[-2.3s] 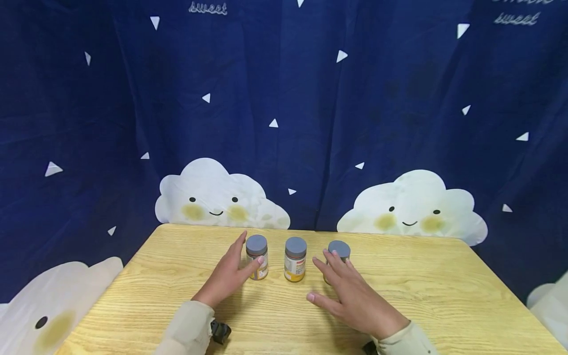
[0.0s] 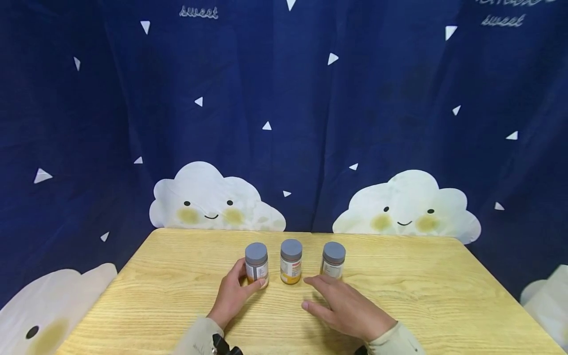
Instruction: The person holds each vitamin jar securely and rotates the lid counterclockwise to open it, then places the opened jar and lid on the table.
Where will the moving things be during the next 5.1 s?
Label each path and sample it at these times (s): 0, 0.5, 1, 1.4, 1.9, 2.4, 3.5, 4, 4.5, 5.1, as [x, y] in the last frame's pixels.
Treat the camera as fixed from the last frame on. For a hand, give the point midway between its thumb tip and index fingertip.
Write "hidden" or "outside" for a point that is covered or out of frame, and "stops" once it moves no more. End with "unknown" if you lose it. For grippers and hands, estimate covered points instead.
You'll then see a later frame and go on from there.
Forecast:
vitamin jar with white and yellow label: [257, 270] [265, 282] [274, 289] [275, 291] [285, 306] [288, 310] [283, 317] [282, 317] stops
gray jar lid with orange inside: [256, 252] [266, 263] [281, 272] [286, 275] [306, 293] [310, 297] [303, 302] [302, 301] stops
left hand: [263, 267] [270, 279] [278, 286] [280, 290] [293, 305] [297, 307] [297, 319] [296, 321] stops
right hand: [305, 291] [306, 291] [306, 290] [305, 289] [301, 292] [307, 301] [300, 303] [299, 303] [299, 304] [292, 305]

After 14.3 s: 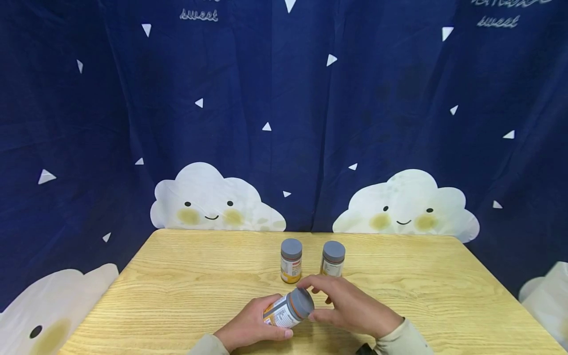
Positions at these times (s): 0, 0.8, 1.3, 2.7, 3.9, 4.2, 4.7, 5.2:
right hand: [305, 301] [304, 299] [303, 301] [302, 295] [305, 301] [297, 292] [300, 294] [297, 299]

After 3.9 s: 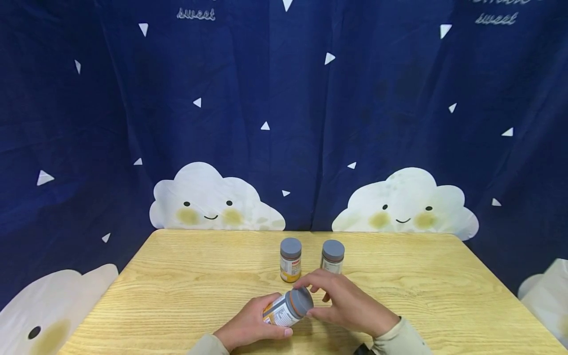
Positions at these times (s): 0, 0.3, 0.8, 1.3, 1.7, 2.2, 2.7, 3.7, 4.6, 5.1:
gray jar lid with orange inside: [301, 301] [300, 299] [300, 299] [300, 299] [301, 300] [301, 301] [302, 302] [307, 293] [334, 305] [342, 318]
right hand: [304, 300] [297, 291] [300, 293] [296, 298] [299, 302] [301, 304] [302, 307] [306, 294] [334, 306] [340, 319]

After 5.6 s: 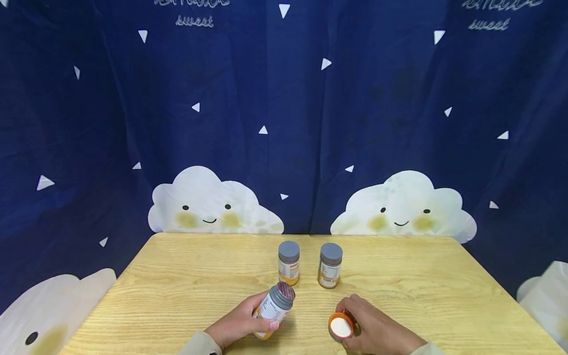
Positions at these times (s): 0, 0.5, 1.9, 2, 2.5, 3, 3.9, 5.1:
vitamin jar with white and yellow label: [273, 310] [274, 309] [252, 272] [251, 269] stops
left hand: [284, 311] [285, 311] [259, 268] [257, 265] [254, 260] [253, 260] [253, 261] [245, 258]

